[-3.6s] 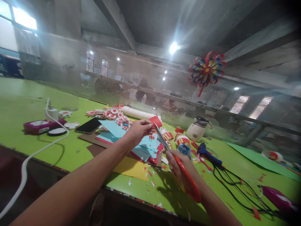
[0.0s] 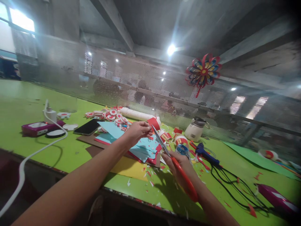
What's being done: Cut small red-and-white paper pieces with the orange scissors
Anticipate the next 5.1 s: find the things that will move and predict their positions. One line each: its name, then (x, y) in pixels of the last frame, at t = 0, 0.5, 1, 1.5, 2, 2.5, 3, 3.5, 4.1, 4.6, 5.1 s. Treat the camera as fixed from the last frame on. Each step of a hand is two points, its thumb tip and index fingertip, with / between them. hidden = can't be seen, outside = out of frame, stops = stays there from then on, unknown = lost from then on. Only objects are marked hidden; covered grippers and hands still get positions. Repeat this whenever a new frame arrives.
orange-handled scissors: (174, 162) (174, 161) (174, 163) (173, 161) (172, 161) (172, 162) (173, 162) (173, 161) (176, 160) (182, 161) (187, 165)
red-and-white paper strip: (153, 124) (153, 124) (154, 125) (154, 124) (153, 124) (153, 123) (154, 123) (154, 122) (153, 124) (158, 126) (163, 133)
left hand: (153, 129)/(150, 128) (152, 128)/(150, 128) (153, 129)/(151, 129) (151, 127)/(150, 128) (150, 127)/(149, 127) (152, 126)/(149, 126) (153, 128)/(151, 127) (153, 127)/(150, 127) (153, 128)/(151, 127) (154, 131)/(153, 129) (155, 136)/(157, 130)
right hand: (163, 156)/(164, 164) (163, 155)/(166, 165) (163, 155)/(168, 166) (162, 155)/(165, 164) (162, 156)/(163, 163) (162, 156)/(161, 161) (162, 156)/(163, 162) (162, 155)/(161, 161) (169, 154)/(166, 165) (177, 155)/(179, 172) (177, 161)/(181, 173)

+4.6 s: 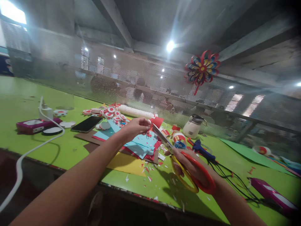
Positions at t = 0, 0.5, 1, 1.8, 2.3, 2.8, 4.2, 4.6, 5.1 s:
orange-handled scissors: (179, 157) (184, 160) (184, 162) (179, 153) (166, 157) (168, 167) (168, 167) (168, 167) (166, 161)
red-and-white paper strip: (157, 123) (161, 130) (161, 130) (159, 136) hidden hidden (158, 133) (155, 130) (153, 125)
left hand: (152, 128)/(151, 126) (153, 133)/(155, 127) (153, 135)/(156, 128) (145, 140)/(147, 140) (143, 146)/(144, 144) (144, 146)/(148, 144) (159, 138)/(159, 142) (157, 134)/(156, 136) (152, 131)/(152, 128)
right hand: (174, 151)/(177, 167) (174, 157)/(178, 169) (173, 159)/(177, 168) (170, 150)/(176, 160) (164, 153)/(164, 150) (154, 148)/(153, 144) (161, 138)/(163, 141) (159, 141)/(157, 142) (171, 169)/(165, 154)

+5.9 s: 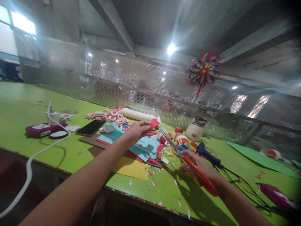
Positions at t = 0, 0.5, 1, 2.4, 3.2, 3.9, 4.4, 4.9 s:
orange-handled scissors: (186, 163) (180, 159) (176, 159) (179, 163) stops
red-and-white paper strip: (154, 124) (156, 126) (157, 126) (157, 129) (158, 129) (158, 130) (157, 132) hidden
left hand: (151, 127)/(152, 126) (154, 128)/(152, 127) (155, 130)/(155, 131) (155, 131)/(153, 132) (155, 131)/(153, 132) (155, 132)/(154, 133) (155, 133)/(153, 134) (154, 134)/(153, 135)
right hand: (180, 165)/(181, 157) (170, 156)/(169, 154) (168, 157)/(167, 152) (171, 160)/(167, 155) (172, 161)/(168, 155) (171, 162)/(167, 157) stops

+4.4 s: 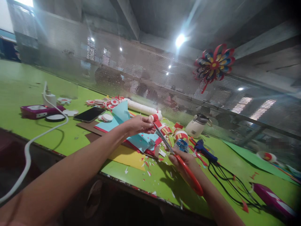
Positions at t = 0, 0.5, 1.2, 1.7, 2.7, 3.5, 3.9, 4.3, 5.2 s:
orange-handled scissors: (177, 157) (177, 157) (178, 156) (180, 155) (193, 148) (170, 139) (179, 142) (185, 138) (181, 144)
red-and-white paper strip: (158, 124) hidden hidden hidden (165, 131) (164, 134) (163, 135) (166, 139) (155, 114)
left hand: (155, 125)/(153, 126) (154, 126)/(152, 127) (141, 134)/(139, 135) (146, 129)/(144, 131) (163, 132)/(159, 137) (162, 144)/(164, 144) (161, 130)/(159, 130) (161, 133)/(163, 132) (152, 115)/(150, 114)
right hand: (169, 155)/(165, 150) (169, 155)/(166, 151) (170, 154)/(168, 152) (171, 152)/(169, 150) (182, 146)/(182, 140) (161, 148)/(159, 135) (169, 139)/(171, 131) (175, 142)/(173, 131) (173, 136)/(170, 137)

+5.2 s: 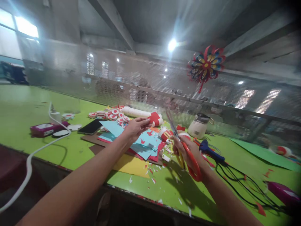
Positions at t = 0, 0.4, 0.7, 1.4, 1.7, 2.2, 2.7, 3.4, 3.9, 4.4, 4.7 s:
orange-handled scissors: (182, 148) (174, 153) (174, 153) (174, 153) (174, 153) (174, 153) (174, 153) (173, 154) (174, 152) stops
red-and-white paper strip: (154, 119) (154, 119) (157, 121) (157, 121) (157, 121) (157, 121) (156, 122) (151, 143) stops
left hand: (150, 121)/(149, 120) (149, 120)/(148, 120) (153, 124)/(152, 124) (152, 124)/(152, 124) (152, 125)/(151, 124) (152, 125)/(151, 125) (153, 125)/(151, 125) (152, 128)/(150, 129) (141, 142)/(142, 142) (146, 142)/(150, 139) (150, 143)/(152, 143)
right hand: (173, 140)/(170, 141) (163, 148)/(164, 152) (164, 147)/(163, 152) (164, 147)/(163, 154) (164, 147)/(165, 155) (164, 147)/(164, 156) (163, 148)/(163, 155) (163, 148)/(166, 159) (164, 147)/(170, 158) stops

